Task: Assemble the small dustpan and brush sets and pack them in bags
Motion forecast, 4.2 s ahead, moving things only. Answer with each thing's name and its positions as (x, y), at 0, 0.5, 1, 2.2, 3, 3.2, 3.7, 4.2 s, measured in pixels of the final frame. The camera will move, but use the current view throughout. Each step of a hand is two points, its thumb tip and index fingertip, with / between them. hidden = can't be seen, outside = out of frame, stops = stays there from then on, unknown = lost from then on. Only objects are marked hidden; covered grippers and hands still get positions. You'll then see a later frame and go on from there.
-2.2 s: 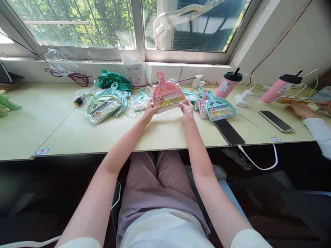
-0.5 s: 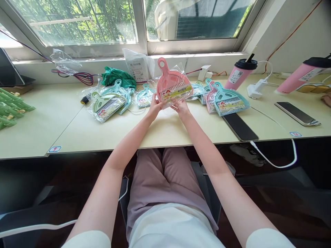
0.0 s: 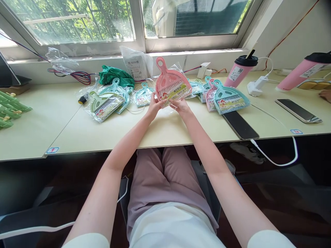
right hand: (167, 100)/(173, 94) (167, 100)/(173, 95) (168, 101)/(173, 96) (182, 94)/(186, 95) (182, 94)/(186, 96) (181, 94)/(186, 96) (169, 97)/(176, 94) (169, 97)/(176, 95)

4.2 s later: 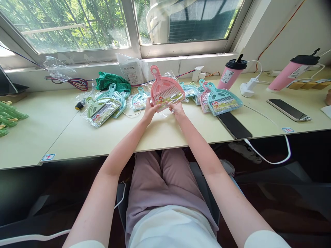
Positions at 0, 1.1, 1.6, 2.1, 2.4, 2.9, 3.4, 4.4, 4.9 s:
pink dustpan and brush set in clear bag: (167, 92) (159, 91) (151, 93) (154, 98) (159, 96) (160, 100) (163, 94) (166, 101) (167, 99)
left hand: (162, 105)/(155, 98) (154, 103)/(148, 97) (144, 104)/(141, 98) (148, 109)/(148, 104) (153, 109)/(154, 102) (154, 111)/(155, 103) (157, 100)/(155, 97) (158, 111)/(155, 109) (162, 107)/(162, 102)
right hand: (164, 101)/(171, 99) (176, 98)/(180, 93) (170, 99)/(168, 92) (165, 99)/(166, 99) (171, 94)/(172, 95) (169, 103)/(171, 101) (172, 102)/(175, 99) (174, 99)/(175, 95) (178, 95)/(176, 89)

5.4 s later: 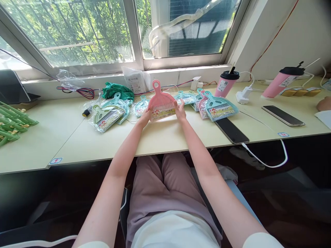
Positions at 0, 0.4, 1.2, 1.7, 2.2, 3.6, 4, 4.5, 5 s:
pink dustpan and brush set in clear bag: (162, 103) (159, 102) (180, 97) stops
teal dustpan: (141, 107) (141, 107) (141, 107) (150, 108) (152, 107) (146, 105) (130, 100) (150, 102) (158, 102)
teal hand brush: hidden hidden (145, 105) (154, 104) (153, 102) (145, 101) (127, 99) (148, 99) (156, 98)
colorful paper label card: hidden hidden (146, 111) (150, 116) (151, 114) (149, 110) (133, 103) (155, 109) (161, 110)
clear plastic bag: hidden hidden (145, 108) (153, 109) (154, 108) (147, 106) (131, 101) (151, 102) (154, 98)
right hand: (175, 98)/(179, 98) (165, 109)/(163, 111) (184, 100)/(182, 104) (157, 116)/(153, 111) (156, 117)/(153, 113) (157, 117)/(151, 116) (155, 118)/(150, 117) (158, 111)/(159, 115) (162, 108)/(166, 109)

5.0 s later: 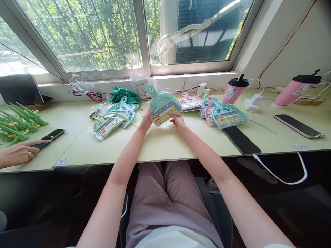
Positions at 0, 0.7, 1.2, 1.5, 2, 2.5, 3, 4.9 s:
teal dustpan: (165, 107) (176, 102) (163, 110) (155, 110) (167, 118) (153, 113) (158, 124) (167, 117)
teal hand brush: (162, 103) (174, 97) (160, 106) (152, 108) (167, 114) (186, 110) (182, 124) (165, 114)
colorful paper label card: (167, 115) (178, 107) (170, 119) (182, 117) (193, 126) hidden hidden hidden
clear plastic bag: (161, 103) (123, 107) (126, 113) stops
left hand: (153, 108)/(155, 103) (121, 111)/(114, 108) (154, 104)/(154, 104) (143, 104)/(144, 104) (162, 108)/(163, 111) (145, 107)/(147, 108) (155, 117)/(152, 116) (160, 108)/(158, 111)
right hand: (168, 113)/(172, 114) (175, 105)/(183, 111) (169, 117)/(175, 116) (180, 115)/(182, 107) (169, 112)/(169, 113) (188, 101)/(185, 108) (186, 116)/(185, 115) (174, 103)/(172, 110)

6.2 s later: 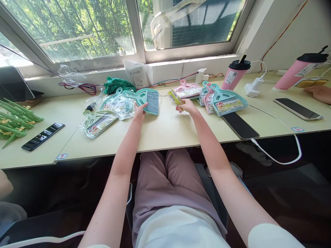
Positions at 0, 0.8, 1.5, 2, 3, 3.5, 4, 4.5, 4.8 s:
teal dustpan: (147, 101) (154, 99) (160, 100) (163, 101) (164, 100) (165, 101) (165, 102) (167, 102) (171, 99)
teal hand brush: (145, 99) (152, 97) (157, 97) (159, 97) (161, 97) (162, 98) (161, 99) (163, 98) (167, 95)
colorful paper label card: (175, 99) (169, 100) (166, 103) (169, 103) (171, 103) (172, 104) (171, 105) (173, 105) (177, 102)
left hand: (148, 103)/(140, 98) (155, 103)/(146, 95) (161, 102)/(154, 95) (163, 109)/(158, 96) (165, 109)/(156, 93) (167, 109)/(160, 94) (165, 110)/(160, 97) unknown
right hand: (173, 106)/(176, 105) (169, 102)/(171, 102) (167, 102)/(170, 104) unknown

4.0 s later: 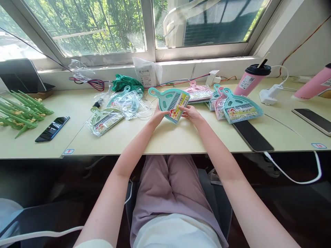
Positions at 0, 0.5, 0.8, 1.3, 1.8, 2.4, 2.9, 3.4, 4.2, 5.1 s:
teal dustpan: (173, 104) (175, 104) (179, 101) (180, 104) (177, 107) (175, 102) (176, 97) (183, 93) (185, 93) (159, 113)
teal hand brush: (169, 101) (171, 100) (175, 97) (176, 101) (173, 104) (173, 97) (173, 93) (181, 87) (183, 87) (155, 111)
colorful paper label card: (179, 107) (181, 107) (185, 105) (186, 107) (182, 109) (180, 106) (180, 104) (189, 101) (189, 100) (172, 113)
clear plastic bag: (130, 104) (130, 104) (129, 102) (135, 101) (137, 104) (148, 79) (161, 77) (171, 76) (177, 81) hidden
right hand: (176, 106)/(178, 107) (178, 108)/(180, 106) (182, 106)/(184, 104) (182, 108)/(186, 105) (177, 108)/(183, 106) (174, 106)/(180, 106) (175, 102)/(180, 104) (183, 99)/(186, 101) (183, 99)/(186, 99) (167, 115)/(167, 112)

